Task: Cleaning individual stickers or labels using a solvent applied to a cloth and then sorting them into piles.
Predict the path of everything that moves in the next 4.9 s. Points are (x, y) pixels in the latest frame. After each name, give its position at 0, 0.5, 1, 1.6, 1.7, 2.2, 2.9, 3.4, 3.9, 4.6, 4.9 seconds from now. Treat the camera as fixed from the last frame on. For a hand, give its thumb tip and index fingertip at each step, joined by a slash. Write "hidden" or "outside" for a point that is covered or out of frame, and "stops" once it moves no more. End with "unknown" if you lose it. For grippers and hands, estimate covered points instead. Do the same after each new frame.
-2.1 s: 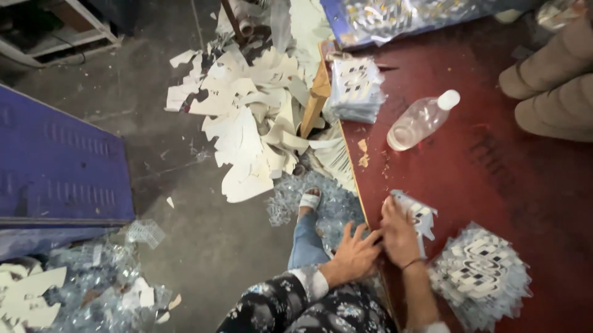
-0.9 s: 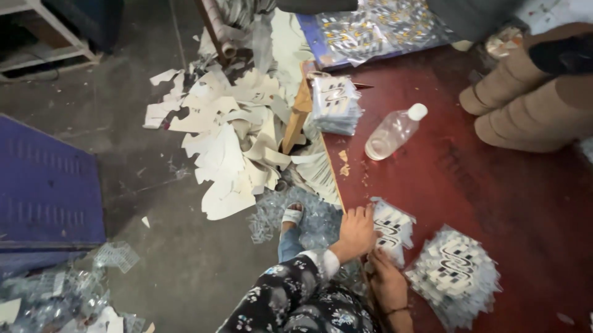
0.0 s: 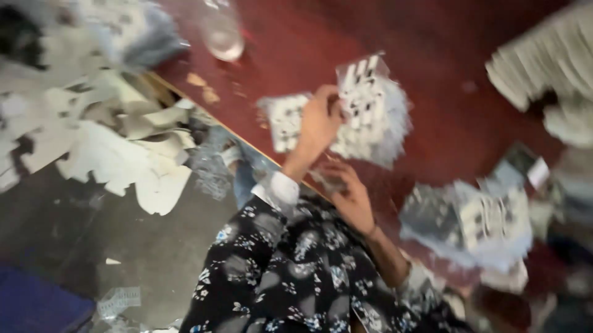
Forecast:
small white cleaning cloth: (328, 179) (303, 157) (282, 138) (278, 137) (282, 133) hidden hidden (279, 133) hidden hidden hidden
clear sticker with black-and-white logo: (361, 91) (364, 110) stops
clear sticker with black-and-white logo: (288, 122) (292, 118) (289, 114) (292, 118) (287, 114) (289, 116) (288, 115) (284, 109) (293, 117) stops
left hand: (341, 101)/(341, 96) (278, 151)/(276, 136) (281, 157)/(281, 139) (283, 162)/(281, 141) (280, 158)/(281, 144) (281, 159)/(277, 137) (279, 162)/(278, 146) (281, 161)/(274, 145) (284, 169)/(279, 148) (275, 138)/(271, 131) (282, 123)/(260, 112)
right hand: (334, 194)/(323, 174) (304, 150)/(298, 134) (288, 128)/(276, 121) (283, 123)/(271, 118) (290, 131)/(269, 120) (301, 110)/(295, 104) (294, 140)/(285, 126) (291, 131)/(275, 122) (281, 140)/(269, 130) (290, 152)/(280, 138) (282, 157)/(275, 141)

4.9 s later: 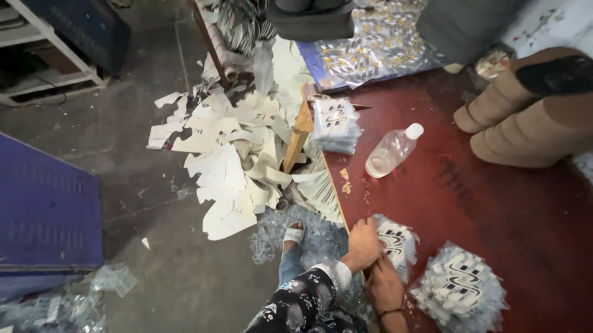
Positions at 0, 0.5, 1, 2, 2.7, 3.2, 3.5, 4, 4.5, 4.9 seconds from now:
small white cleaning cloth: hidden (380, 293) (399, 311) (392, 223) (385, 237) (381, 241) (378, 243) (374, 247) (381, 259) (386, 268)
clear sticker with black-and-white logo: (392, 242) (397, 237) (461, 281) stops
left hand: (384, 242)/(372, 223) (384, 221)/(386, 218) (438, 257)/(435, 244) (371, 290)/(373, 264) (371, 296)/(372, 266) (366, 259)/(369, 250) (371, 279)/(371, 260) (368, 280)/(368, 256) (369, 277)/(371, 253) (377, 254)/(374, 241)
right hand: (365, 267)/(369, 251) (383, 308)/(379, 288) (400, 319)/(402, 309) (396, 237)/(390, 220) (387, 257)/(384, 244) (352, 237)/(344, 226) (387, 252)/(378, 244) (382, 260)/(374, 247) (385, 261)/(381, 247) (390, 281)/(387, 268)

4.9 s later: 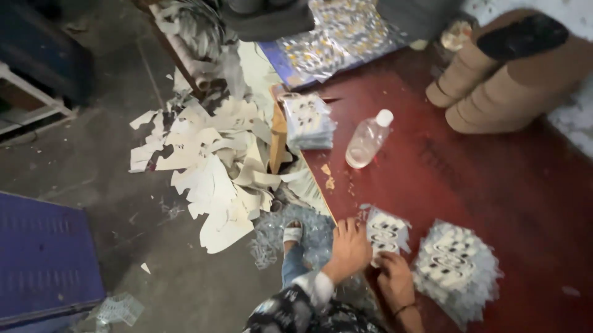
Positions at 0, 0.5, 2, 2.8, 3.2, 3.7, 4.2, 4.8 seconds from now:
small white cleaning cloth: (378, 261) (402, 291) (398, 288) (369, 241) (367, 242) (365, 242) (362, 242) (409, 299)
clear sticker with black-and-white logo: (385, 237) (382, 237) (394, 213) (457, 258) stops
clear sticker with black-and-white logo: hidden hidden (406, 237) (380, 229) (386, 228) (375, 230) (375, 226) (381, 205)
left hand: (367, 249)/(362, 236) (366, 236)/(359, 219) (386, 216)/(391, 209) (350, 240)/(334, 234) (349, 241)/(343, 244) (350, 241)/(341, 240) (351, 238)/(344, 238) (362, 221)/(363, 213)
right hand: (383, 273)/(379, 260) (411, 313)/(407, 295) (403, 303)/(403, 292) (378, 254)/(375, 244) (361, 232)/(355, 220) (384, 230)/(378, 221) (377, 263)/(370, 245) (421, 323)/(413, 300)

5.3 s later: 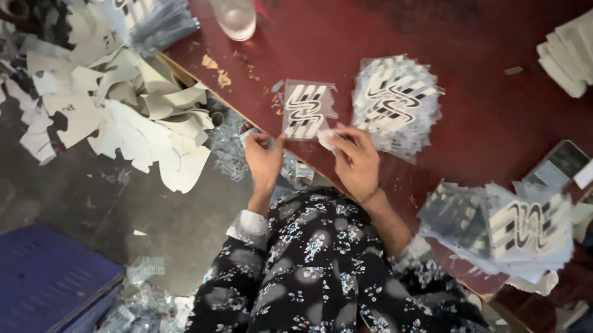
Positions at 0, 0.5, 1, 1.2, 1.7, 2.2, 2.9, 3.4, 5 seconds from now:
small white cleaning cloth: (326, 138) (278, 108) (298, 125) (306, 133) (329, 152) (333, 173) (282, 102) hidden (351, 164)
clear sticker with black-and-white logo: (305, 111) (303, 104) (310, 109) (307, 110) (310, 107) (389, 102) (389, 102) (389, 102) hidden
clear sticker with black-and-white logo: hidden hidden hidden hidden hidden (306, 115) (309, 108) (305, 112) (380, 101)
left hand: (281, 135)/(264, 136) (286, 136)/(274, 135) (284, 132)/(272, 133) (283, 134)/(274, 136) (290, 125)/(282, 116) (348, 98)/(343, 78) (288, 136)/(258, 127) (290, 139)/(262, 134) (365, 106)/(353, 91)
right hand: (337, 146)/(332, 138) (292, 109)/(286, 105) (298, 148)/(291, 136) (315, 148)/(306, 131) (338, 165)/(330, 157) (345, 183)/(339, 177) (294, 121)/(284, 114) (304, 122)/(300, 110) (411, 90)/(405, 93)

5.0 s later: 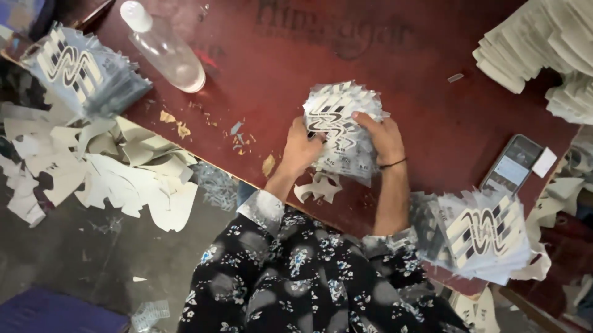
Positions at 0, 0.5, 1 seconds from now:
clear sticker with black-and-white logo: (333, 128) (350, 91) (220, 170)
fanned pile of logo stickers: (343, 130) (359, 97) (227, 169)
left hand: (322, 132)/(309, 120) (332, 118)/(316, 91) (193, 284)/(155, 241)
right hand: (359, 113)/(358, 114) (381, 101)/(380, 76) (288, 79)/(276, 65)

